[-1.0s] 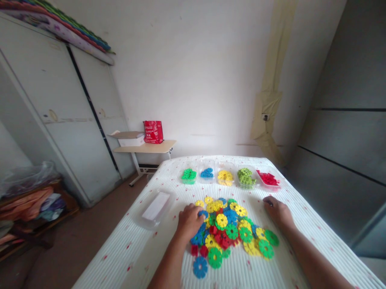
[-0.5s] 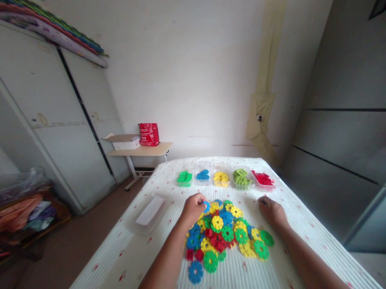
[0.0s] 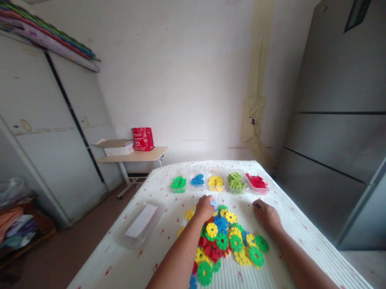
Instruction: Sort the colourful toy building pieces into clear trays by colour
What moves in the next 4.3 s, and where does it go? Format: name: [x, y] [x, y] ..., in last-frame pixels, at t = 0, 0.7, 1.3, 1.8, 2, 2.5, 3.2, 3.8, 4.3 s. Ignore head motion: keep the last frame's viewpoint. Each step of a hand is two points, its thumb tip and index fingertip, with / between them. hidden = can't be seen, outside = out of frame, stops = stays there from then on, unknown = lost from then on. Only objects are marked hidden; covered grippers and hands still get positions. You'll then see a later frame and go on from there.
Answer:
blue flower-shaped disc: [213, 205] [214, 208] [211, 208] [204, 205] [198, 194] [196, 181] [196, 181] hidden hidden
yellow flower-shaped disc: [231, 218] [231, 218] [231, 218] [231, 218] [231, 218] [231, 218] [231, 218] [238, 214] [234, 207]
left hand: [212, 208]/[214, 204] [212, 211]/[216, 205] [211, 214]/[215, 205] [203, 206]/[207, 199] [197, 189]/[198, 186] unknown
right hand: [256, 208]/[253, 208] [256, 208]/[253, 207] [256, 207]/[253, 207] [256, 208]/[253, 208] [256, 208]/[253, 208] [256, 208]/[253, 208] [239, 213]/[235, 207] [239, 217]/[233, 212] [232, 209]/[228, 201]

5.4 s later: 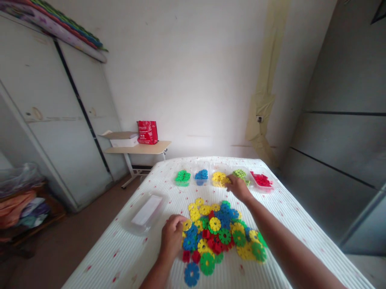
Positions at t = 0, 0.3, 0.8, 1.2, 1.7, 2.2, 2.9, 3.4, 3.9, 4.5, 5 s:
blue flower-shaped disc: [225, 208] [225, 208] [226, 205] [230, 206] [224, 216] [225, 206] [201, 174] hidden hidden hidden hidden
left hand: [181, 223]/[186, 222] [181, 222]/[186, 222] [181, 222]/[187, 222] [181, 223]/[186, 222] [181, 223]/[186, 222] [181, 222]/[187, 222] [181, 224]/[187, 222] [187, 241]/[193, 226] [191, 240]/[193, 224] [189, 228]/[193, 222] [209, 229]/[210, 223]
right hand: [228, 185]/[225, 182] [230, 188]/[226, 186] [227, 209]/[226, 204] [233, 209]/[230, 206] [231, 230]/[224, 224] [228, 213]/[225, 208] [226, 190]/[226, 190] [256, 205]/[254, 204] stops

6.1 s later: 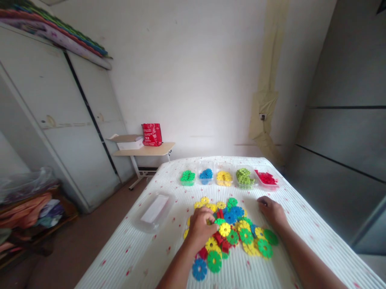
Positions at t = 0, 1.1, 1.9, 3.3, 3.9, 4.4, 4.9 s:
green flower-shaped disc: [211, 222] [189, 174] hidden hidden hidden hidden hidden
yellow flower-shaped disc: [205, 201] [205, 201] [205, 201] [218, 179] [222, 178] hidden hidden
left hand: [213, 225]/[214, 224] [189, 210]/[191, 208] [185, 217]/[189, 215] [185, 218]/[190, 216] [187, 218]/[190, 210] [200, 213]/[195, 205] [199, 214]/[196, 206]
right hand: [262, 204]/[258, 203] [261, 205]/[257, 203] [221, 204]/[219, 200] [217, 183]/[217, 182] [260, 198]/[259, 200] stops

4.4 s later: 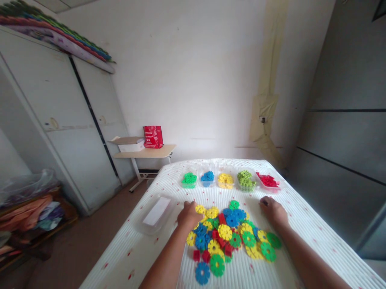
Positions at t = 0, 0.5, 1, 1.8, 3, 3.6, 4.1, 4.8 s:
yellow flower-shaped disc: [200, 210] [200, 211] [198, 211] [197, 213] [228, 175] [226, 177] hidden hidden
left hand: [202, 216]/[197, 208] [201, 217]/[198, 209] [200, 215]/[196, 213] [196, 215]/[196, 215] [193, 216]/[194, 216] [194, 220]/[196, 218] stops
right hand: [262, 204]/[261, 206] [263, 204]/[261, 206] [263, 204]/[262, 206] [264, 205]/[262, 206] [231, 180]/[230, 177] [272, 209]/[269, 209] [270, 211]/[268, 210] [271, 213]/[267, 211]

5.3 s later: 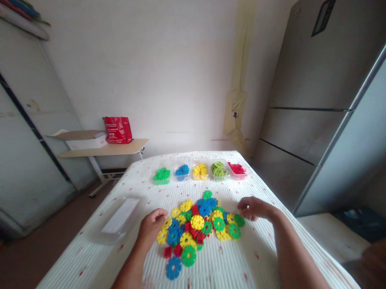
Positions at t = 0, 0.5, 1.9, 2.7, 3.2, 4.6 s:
green flower-shaped disc: [239, 220] [243, 220] [161, 173] [161, 173] hidden hidden
left hand: [166, 216]/[168, 215] [166, 217]/[168, 216] [161, 216]/[166, 214] [169, 225]/[171, 217] [172, 237]/[175, 218] [168, 234]/[170, 222]
right hand: [243, 215]/[239, 211] [246, 222]/[242, 217] [174, 175]/[173, 172] [229, 190]/[227, 190] stops

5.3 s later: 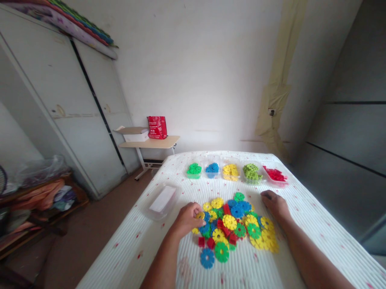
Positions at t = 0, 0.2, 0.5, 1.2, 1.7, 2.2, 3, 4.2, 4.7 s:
blue flower-shaped disc: [206, 217] [206, 217] [208, 218] [203, 208] [200, 210] [202, 206] [208, 168] [212, 168] [212, 168]
left hand: [202, 225]/[202, 214] [202, 223]/[202, 214] [204, 224]/[207, 215] [199, 209]/[205, 203] [195, 213]/[200, 209] [201, 210]/[203, 207] [209, 167]/[205, 166] [190, 211]/[192, 208] [189, 210]/[191, 208]
right hand: [264, 197]/[261, 196] [264, 197]/[261, 196] [264, 197]/[261, 196] [264, 197]/[261, 196] [263, 197]/[261, 196] [263, 197]/[260, 196] [264, 197]/[260, 197] [249, 201]/[250, 201] [248, 208]/[247, 201]

